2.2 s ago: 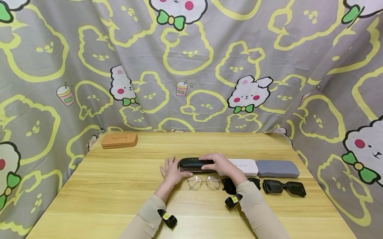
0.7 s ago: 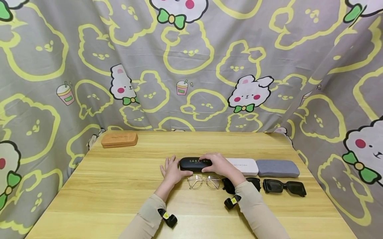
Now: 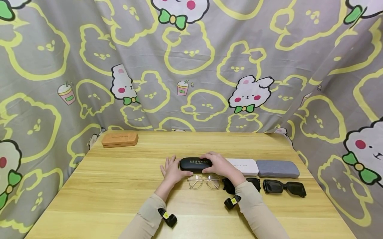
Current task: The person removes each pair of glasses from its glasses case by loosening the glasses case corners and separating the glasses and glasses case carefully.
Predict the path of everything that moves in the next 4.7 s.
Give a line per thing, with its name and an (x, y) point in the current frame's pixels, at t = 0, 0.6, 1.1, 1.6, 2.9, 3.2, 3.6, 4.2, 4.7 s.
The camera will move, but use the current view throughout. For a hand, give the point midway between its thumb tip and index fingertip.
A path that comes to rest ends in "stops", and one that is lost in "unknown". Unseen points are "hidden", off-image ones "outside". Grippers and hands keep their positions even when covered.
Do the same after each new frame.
right hand: (200, 166) (201, 166) (201, 160) (201, 150) (170, 149) (159, 147) (150, 143) (142, 143) (139, 145)

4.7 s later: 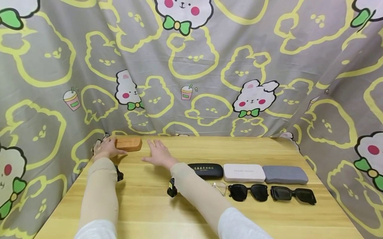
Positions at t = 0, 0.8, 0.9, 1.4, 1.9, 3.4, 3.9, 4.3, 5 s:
orange-brown glasses case: (126, 144) (126, 142) (126, 142) (126, 144) (127, 148) (130, 151) (133, 155) (137, 155) (142, 158)
left hand: (120, 145) (116, 147) (116, 147) (116, 151) (116, 156) (120, 155) (125, 158) (127, 158) (134, 159)
right hand: (143, 150) (142, 154) (142, 154) (140, 155) (138, 157) (138, 153) (142, 153) (145, 153) (150, 156)

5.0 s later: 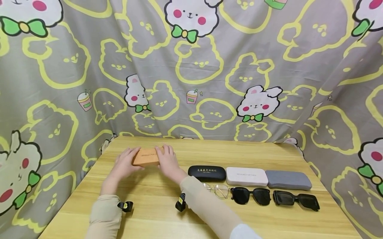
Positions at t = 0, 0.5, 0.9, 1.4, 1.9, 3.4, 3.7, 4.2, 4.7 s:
orange-brown glasses case: (148, 157) (153, 159) (156, 162) (162, 166) (167, 169) stops
left hand: (140, 158) (146, 160) (149, 164) (154, 167) (158, 169) (160, 170) (157, 168) (157, 172) (157, 173)
right hand: (155, 157) (161, 159) (165, 163) (168, 167) (171, 171) stops

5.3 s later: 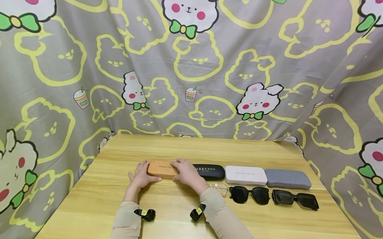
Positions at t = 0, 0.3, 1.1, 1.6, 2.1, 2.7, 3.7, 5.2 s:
right hand: (171, 172) (170, 172) (170, 170) (170, 168) (171, 166) (171, 163) (170, 161) (166, 170)

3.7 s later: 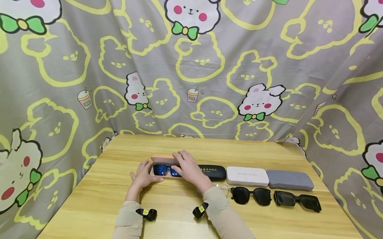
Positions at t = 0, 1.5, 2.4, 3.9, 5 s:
right hand: (172, 161) (167, 170) stops

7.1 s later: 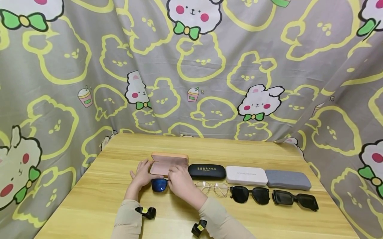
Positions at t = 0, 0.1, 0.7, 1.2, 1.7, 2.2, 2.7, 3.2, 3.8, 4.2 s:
right hand: (169, 182) (169, 182) (171, 183) (171, 184) (170, 181) (171, 182) (170, 179) (171, 172) (172, 163) (172, 157)

